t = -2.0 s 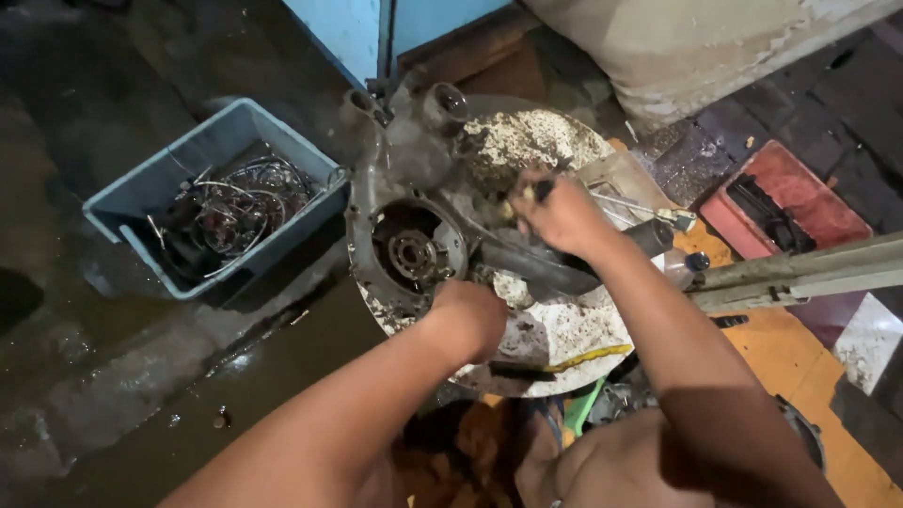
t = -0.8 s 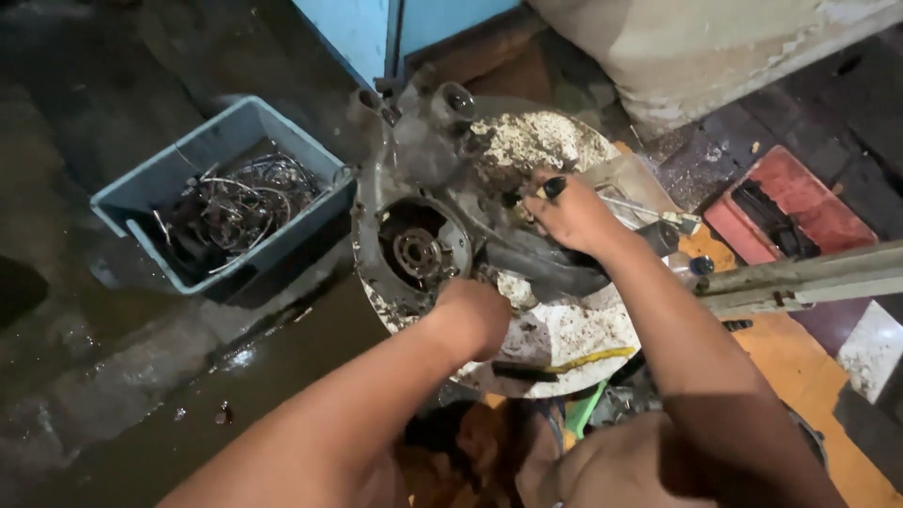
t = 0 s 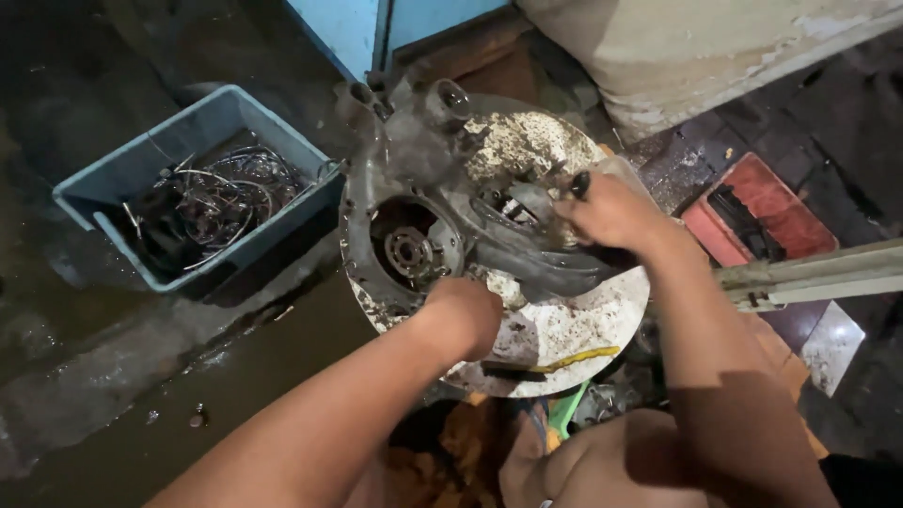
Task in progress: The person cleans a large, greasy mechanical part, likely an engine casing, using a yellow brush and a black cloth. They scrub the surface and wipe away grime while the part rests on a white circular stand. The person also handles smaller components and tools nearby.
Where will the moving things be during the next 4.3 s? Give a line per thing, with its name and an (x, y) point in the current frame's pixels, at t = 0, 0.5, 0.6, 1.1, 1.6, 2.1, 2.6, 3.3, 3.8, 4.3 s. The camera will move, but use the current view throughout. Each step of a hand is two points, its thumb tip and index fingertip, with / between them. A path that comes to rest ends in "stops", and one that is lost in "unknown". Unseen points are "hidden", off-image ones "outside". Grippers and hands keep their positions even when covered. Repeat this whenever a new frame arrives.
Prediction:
black-handled paintbrush: (570, 199) (574, 199) (570, 209) (577, 195) (522, 203) (502, 201) (510, 207) (436, 178) (445, 176) (430, 156)
left hand: (476, 328)/(474, 325) (477, 329)/(474, 326) (474, 330)/(473, 325) (471, 330)/(468, 327) (477, 343)/(470, 336) (473, 343)/(470, 332) (474, 340)/(469, 335) (470, 336)/(465, 334) (472, 354)/(462, 339) (463, 340)/(466, 336)
right hand: (552, 219)/(569, 231) (555, 214)/(567, 219) (554, 223)/(570, 239) (575, 228)/(591, 242) (513, 205)/(517, 205) (486, 204)/(493, 197) (484, 214)/(485, 210) (428, 188)/(420, 173) (437, 185)/(426, 173) (428, 166)/(423, 152)

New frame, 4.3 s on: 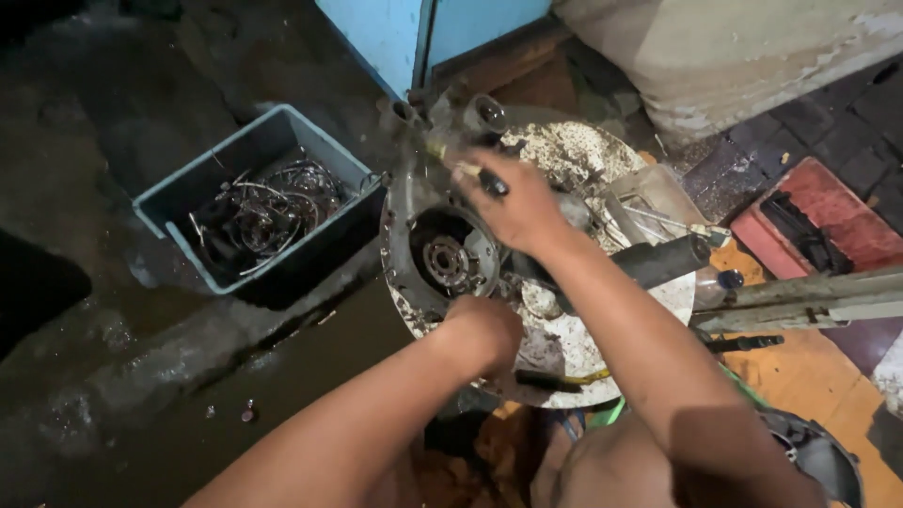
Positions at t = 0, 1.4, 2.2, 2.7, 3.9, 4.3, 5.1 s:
black-handled paintbrush: (468, 168) (465, 157) (477, 170) (505, 200) (560, 239) (507, 252) (521, 263)
left hand: (498, 347)/(501, 343) (507, 348)/(503, 343) (503, 354)/(499, 346) (504, 355)/(505, 349) (446, 295)/(439, 297) (408, 258)/(403, 255) (404, 263)/(410, 242)
right hand: (466, 177)/(461, 163) (461, 173)/(462, 156) (466, 186)/(470, 166) (499, 219)/(500, 194) (554, 252)/(554, 248) (508, 257)/(513, 249) (509, 280)/(511, 273)

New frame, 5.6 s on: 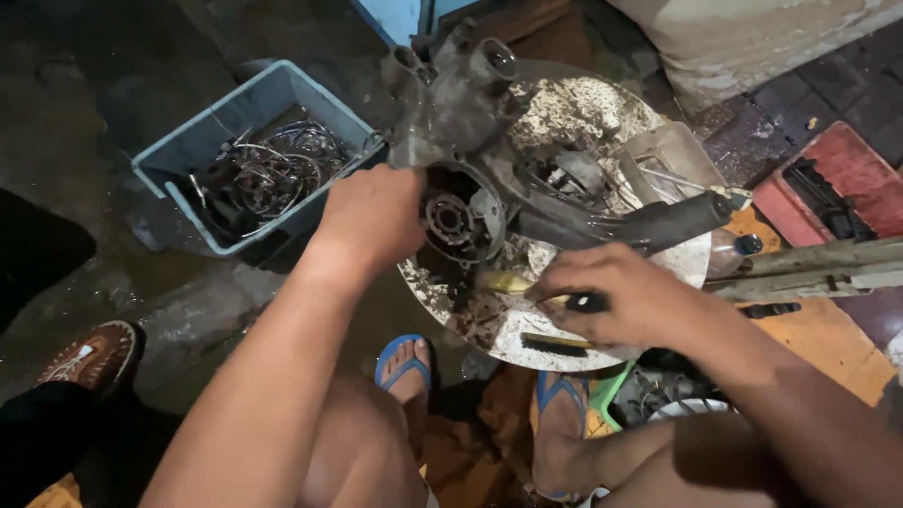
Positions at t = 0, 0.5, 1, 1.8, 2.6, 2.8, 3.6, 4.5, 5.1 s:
greasy metal engine casing: (487, 164) (495, 162) (493, 167) (494, 167) (493, 168) (490, 167) (493, 167) (508, 173) (486, 162)
black-handled paintbrush: (543, 292) (559, 284) (550, 277) (534, 302) (496, 327) (515, 318) (556, 261) (528, 207) (483, 189)
left hand: (420, 222)/(408, 207) (461, 255)/(457, 251) (457, 250)/(453, 253) (451, 250)/(448, 247) (458, 252)/(447, 250) (454, 255)/(445, 252) (454, 253)/(446, 257) (390, 270)/(382, 254) (415, 224)/(397, 230)
right hand: (543, 316)/(529, 301) (556, 298)/(550, 285) (545, 306)/(534, 273) (536, 334)/(523, 298) (502, 355)/(479, 323) (520, 350)/(495, 310) (561, 286)/(553, 251) (521, 217)/(533, 201) (468, 197)/(467, 203)

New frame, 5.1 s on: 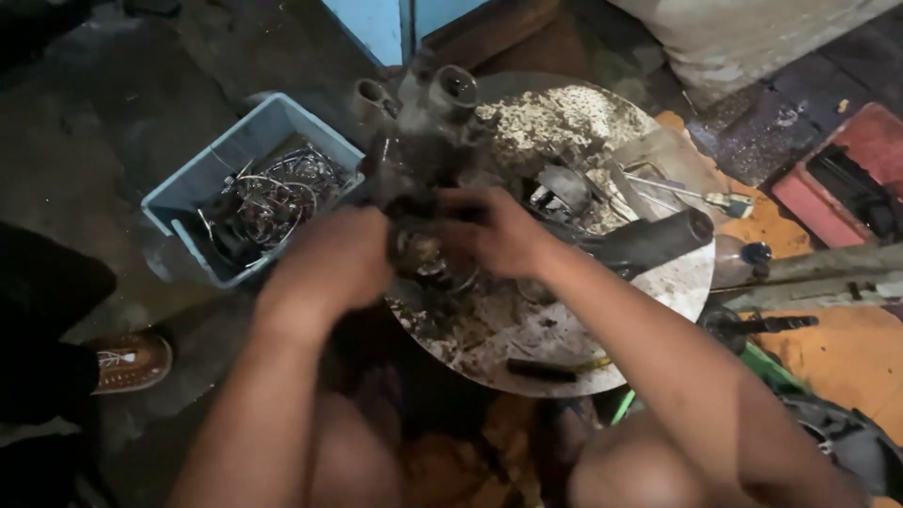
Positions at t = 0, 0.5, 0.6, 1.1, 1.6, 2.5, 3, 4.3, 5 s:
black-handled paintbrush: (446, 226) (454, 228) (455, 240) (497, 225) (493, 215) (498, 220) (496, 237) (493, 246) (491, 236)
left hand: (385, 261)/(371, 266) (377, 243)/(367, 230) (379, 238)/(370, 232) (395, 221)/(387, 220) (398, 213)/(386, 223) (399, 236)/(387, 232) (395, 237)/(384, 237) (394, 237)/(382, 235) (388, 232)/(380, 234)
right hand: (430, 235)/(431, 240) (448, 244)/(444, 257) (441, 253)/(432, 233) (494, 211)/(483, 216) (497, 221)/(497, 206) (490, 215)/(497, 219) (498, 234)/(495, 233) (491, 245)/(487, 245) (485, 231)/(486, 240)

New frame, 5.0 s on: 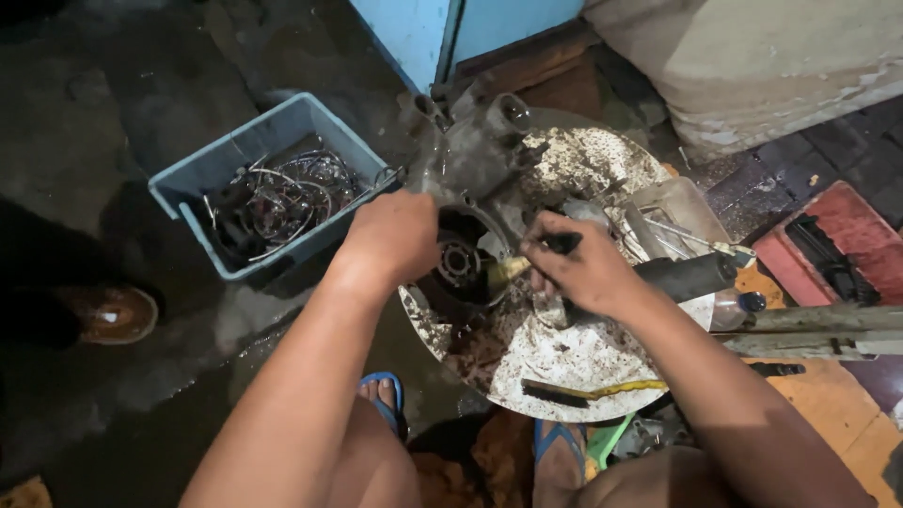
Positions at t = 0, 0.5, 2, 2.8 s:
black-handled paintbrush: (529, 257) (496, 208) (552, 233) (584, 214)
right hand: (524, 251)/(522, 259) (495, 230)/(501, 214) (542, 238)/(547, 220) (566, 213)/(571, 201)

